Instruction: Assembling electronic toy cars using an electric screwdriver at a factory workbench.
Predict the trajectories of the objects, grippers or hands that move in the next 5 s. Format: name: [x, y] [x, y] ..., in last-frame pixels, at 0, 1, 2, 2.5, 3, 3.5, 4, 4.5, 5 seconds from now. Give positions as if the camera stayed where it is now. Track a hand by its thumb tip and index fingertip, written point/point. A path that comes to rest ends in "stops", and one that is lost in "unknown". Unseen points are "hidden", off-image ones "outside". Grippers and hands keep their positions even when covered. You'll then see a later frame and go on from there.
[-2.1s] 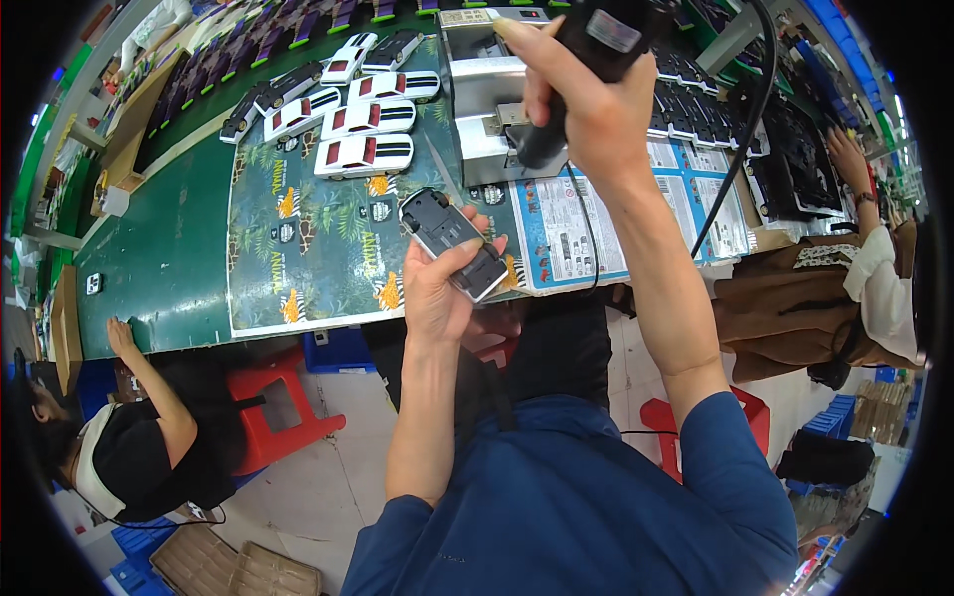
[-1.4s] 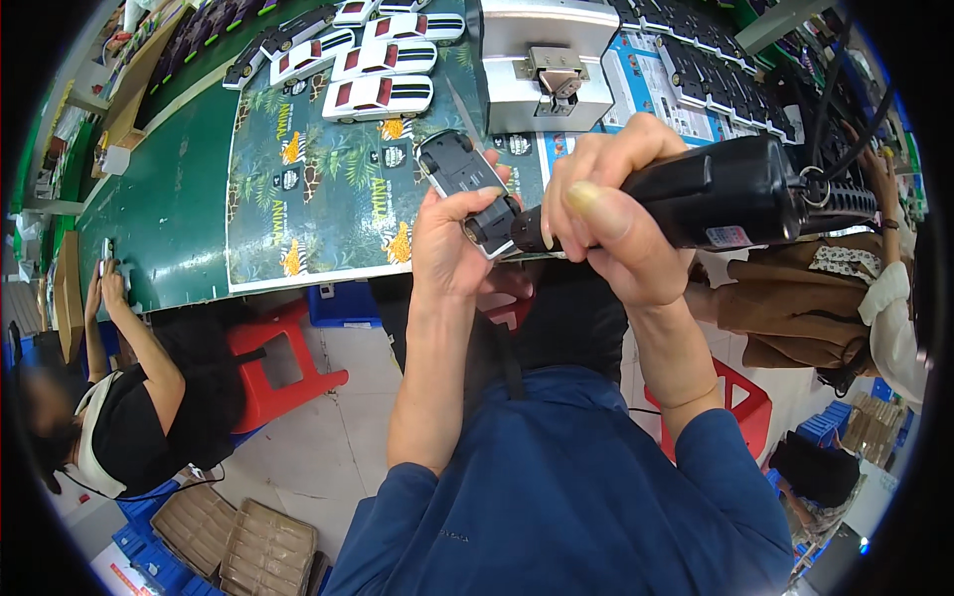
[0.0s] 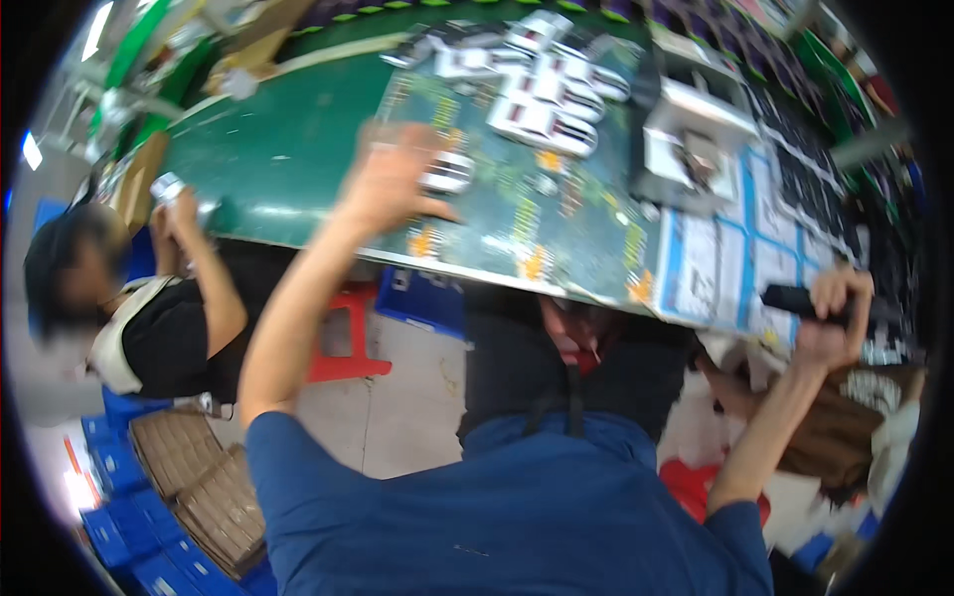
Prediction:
black electric screwdriver: [827, 305] [826, 302] [833, 328] [808, 171] [775, 165] [786, 225] [782, 266] [768, 250] [751, 251]
white toy car with black underside: [425, 168] [288, 101] hidden hidden hidden hidden hidden hidden hidden
white toy car with black underside: hidden [827, 196] [753, 233] [583, 220] [584, 229] [583, 248] [582, 265] [608, 272] [607, 269]
left hand: [450, 219]/[443, 145] [693, 67]/[687, 61] [768, 246]/[749, 206] [578, 205]/[585, 202] [600, 200]/[601, 195] [604, 212]/[605, 202] [592, 241]/[586, 222] [617, 252]/[614, 235] [619, 258]/[615, 241]
right hand: [860, 294]/[847, 294] [800, 270]/[807, 273] [854, 319]/[847, 309] [789, 127]/[794, 133] [789, 121]/[781, 122] [844, 216]/[825, 214] [838, 263]/[823, 228] [742, 221]/[748, 208] [689, 240]/[706, 226]

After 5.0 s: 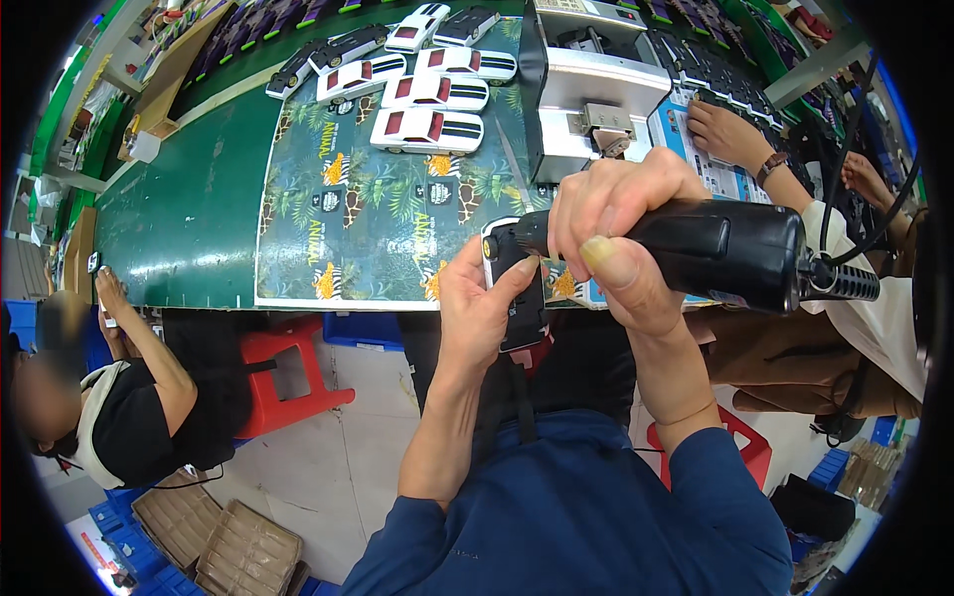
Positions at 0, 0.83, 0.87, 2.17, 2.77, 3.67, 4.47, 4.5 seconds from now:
black electric screwdriver: [678, 249] [763, 131] [757, 128] [673, 263] [676, 262] [748, 253] [821, 315] [821, 314]
white toy car with black underside: [514, 283] [512, 248] [512, 245] [501, 238] [506, 243] [301, 219] [637, 25] [637, 25]
left hand: [536, 260]/[530, 240] [521, 255]/[495, 200] [523, 257]/[495, 198] [507, 225]/[494, 195] [500, 217]/[501, 196] [366, 257]/[339, 182] [709, 119]/[674, 102] [707, 116]/[669, 100]
right hand: [589, 253]/[616, 224] [729, 73]/[734, 79] [717, 69]/[722, 76] [557, 290]/[599, 259] [572, 280]/[600, 256] [776, 228]/[763, 226] [790, 307]/[797, 302] [788, 307]/[796, 301]

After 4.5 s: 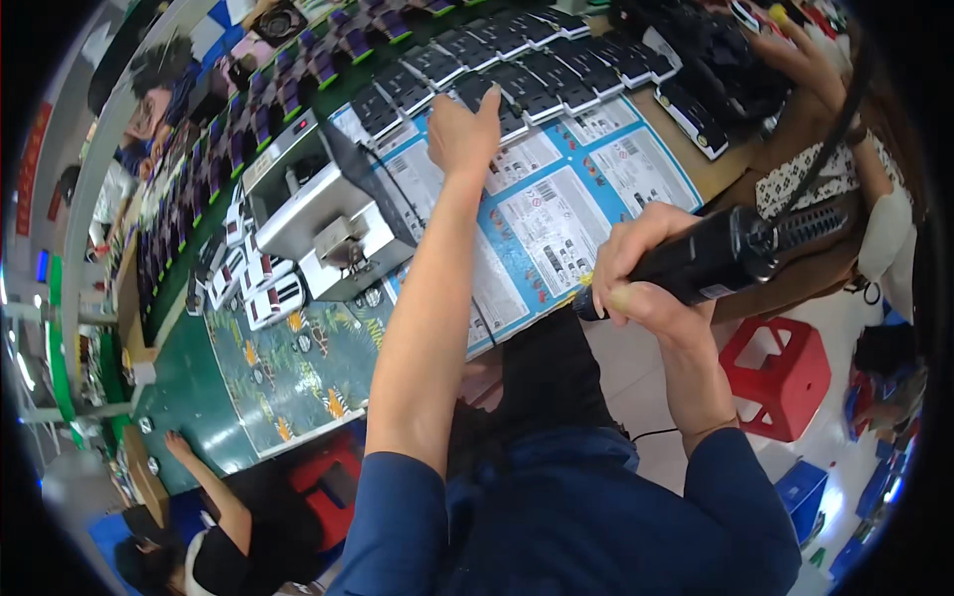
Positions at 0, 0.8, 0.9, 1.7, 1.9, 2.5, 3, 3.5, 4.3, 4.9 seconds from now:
black electric screwdriver: [681, 264] [291, 283] [262, 315] [303, 344] [313, 344] [333, 317] [343, 343] [218, 337] [324, 419] [334, 426]
white toy car with black underside: [490, 107] [382, 346] [383, 349] [391, 361] [394, 361] [395, 365] [385, 365] [373, 362] [372, 355] [368, 355]
left hand: [493, 94]/[455, 108] [350, 341]/[361, 325] [358, 340]/[368, 326] [384, 337]/[381, 320] [383, 338]/[376, 319] [392, 338]/[383, 318] [379, 340]/[376, 324] [386, 369]/[353, 318] [379, 356]/[359, 318] [374, 347]/[361, 317]
right hand: [603, 297]/[625, 274] [222, 284]/[243, 280] [189, 326]/[206, 320] [248, 312]/[264, 307] [272, 345]/[288, 327] [283, 349]/[304, 329] [295, 331]/[313, 329] [183, 352]/[202, 330] [299, 413]/[318, 408] [330, 439]/[331, 411]

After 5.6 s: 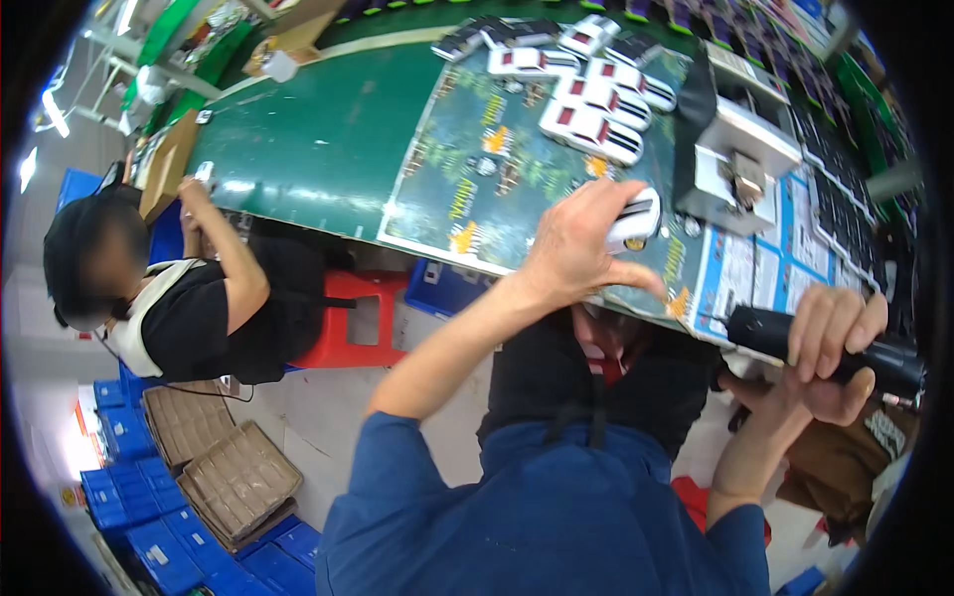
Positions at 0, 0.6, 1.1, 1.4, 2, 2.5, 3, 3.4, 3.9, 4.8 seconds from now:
black electric screwdriver: [823, 347] [830, 346] [836, 404] [848, 358] [860, 243] [849, 202] [838, 162] [835, 247] [806, 236] [807, 237]
white toy car with black underside: [626, 219] [211, 105] [211, 105] [211, 105] [211, 105] [211, 105] hidden hidden hidden hidden
white toy car with black underside: hidden hidden [819, 196] [787, 151] [647, 251] [647, 259] [643, 261] [651, 264] [647, 272] [648, 278]
left hand: [646, 266]/[637, 193] [564, 242]/[566, 209] [833, 219]/[815, 179] [802, 181]/[781, 135] [661, 231]/[658, 227] [662, 242]/[660, 237] [658, 245]/[658, 236] [670, 246]/[669, 235] [668, 254]/[668, 235] [674, 269]/[672, 252]
right hand: [859, 384]/[855, 338] [834, 354]/[829, 331] [862, 410]/[858, 396] [876, 346]/[877, 340] [862, 210]/[867, 207] [818, 150]/[823, 160] [797, 118]/[797, 139] [849, 220]/[826, 207] [744, 198]/[751, 211] [701, 233]/[738, 219]

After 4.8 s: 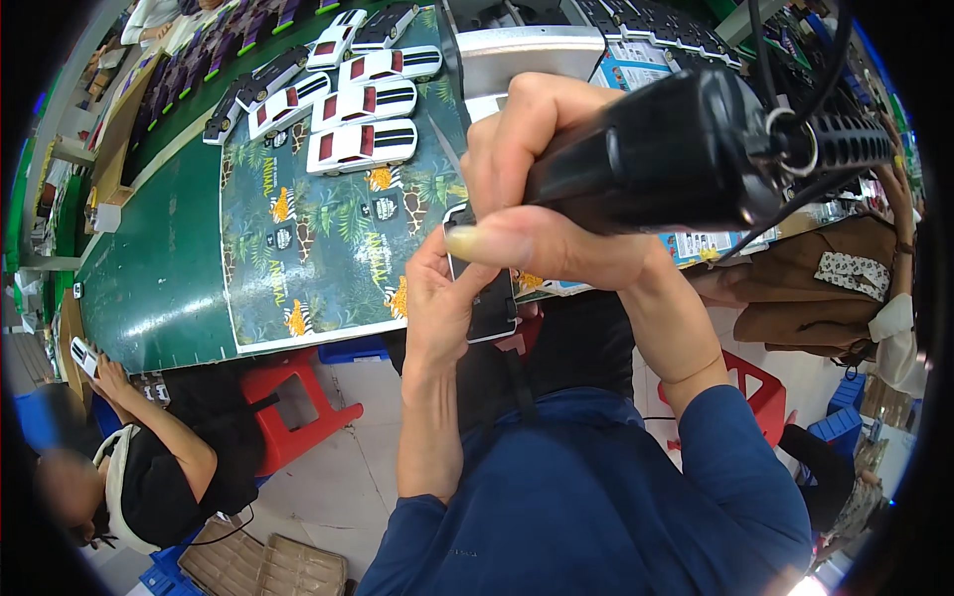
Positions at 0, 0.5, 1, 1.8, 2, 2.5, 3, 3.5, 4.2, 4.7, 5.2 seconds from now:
black electric screwdriver: [634, 164] [650, 185] [756, 103] [691, 253] [671, 258] [651, 275] [658, 273] [715, 257] [710, 246] [823, 289] [815, 273]
white toy car with black underside: [481, 276] [485, 280] [473, 287] [455, 281] [449, 284] [442, 271] [448, 300] [292, 260] [92, 300] [92, 300] hidden
white toy car with black underside: hidden hidden hidden hidden hidden hidden hidden hidden hidden [659, 80] [693, 137]
left hand: [504, 253]/[499, 231] [511, 245]/[501, 220] [471, 264]/[430, 196] [470, 244]/[425, 189] [470, 247]/[436, 192] [471, 242]/[446, 195] [466, 232]/[451, 187] [434, 238]/[373, 170] [418, 289]/[397, 270] [672, 78]/[628, 68] [702, 149]/[680, 124]
right hand: [457, 248]/[505, 199] [497, 235]/[542, 193] [716, 49]/[698, 42] [641, 244]/[629, 232] [574, 268]/[580, 257] [522, 334]/[566, 285] [552, 313]/[574, 278] [706, 240]/[705, 226] [687, 241]/[689, 230] [795, 296]/[796, 282] [820, 258]/[814, 249]

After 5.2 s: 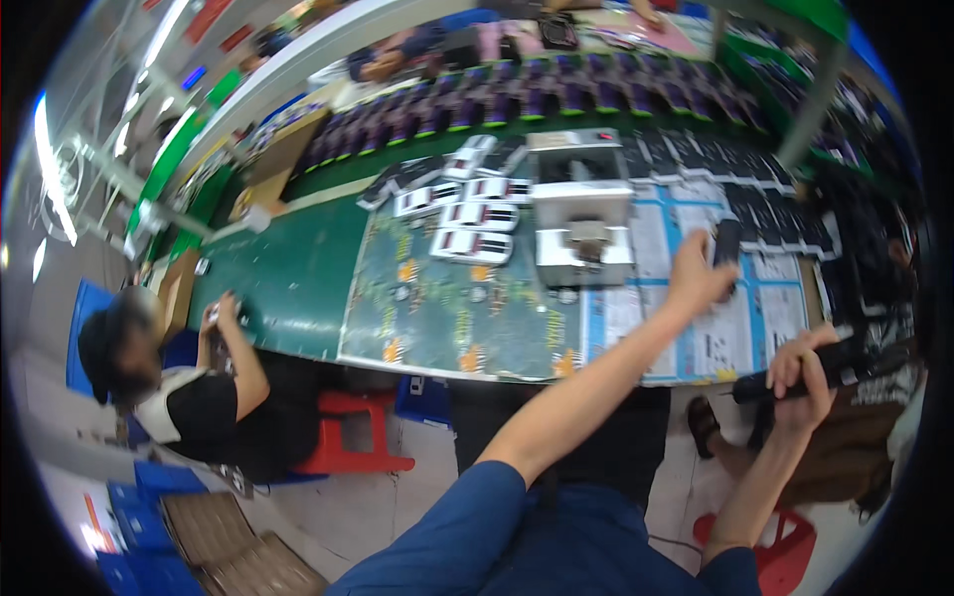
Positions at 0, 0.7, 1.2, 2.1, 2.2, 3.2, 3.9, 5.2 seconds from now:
black electric screwdriver: [805, 372] [653, 207] [635, 217] [597, 210] [599, 205] [595, 217] [598, 284] [608, 226]
white toy car with black underside: [723, 261] [546, 325] [546, 336] [528, 347] [529, 347] [531, 350] [536, 354] [504, 328]
left hand: [728, 271]/[713, 249] [545, 296]/[554, 294] [550, 317]/[548, 316] [537, 324]/[538, 315] [536, 324]/[537, 314] [539, 328]/[538, 318] [547, 330]/[548, 315] [515, 333]/[500, 282]
right hand: [807, 356]/[808, 349] [640, 170]/[632, 164] [624, 174]/[618, 177] [548, 180]/[567, 188] [549, 180]/[565, 186] [542, 178]/[563, 197] [526, 267]/[553, 262] [548, 189]/[572, 203]

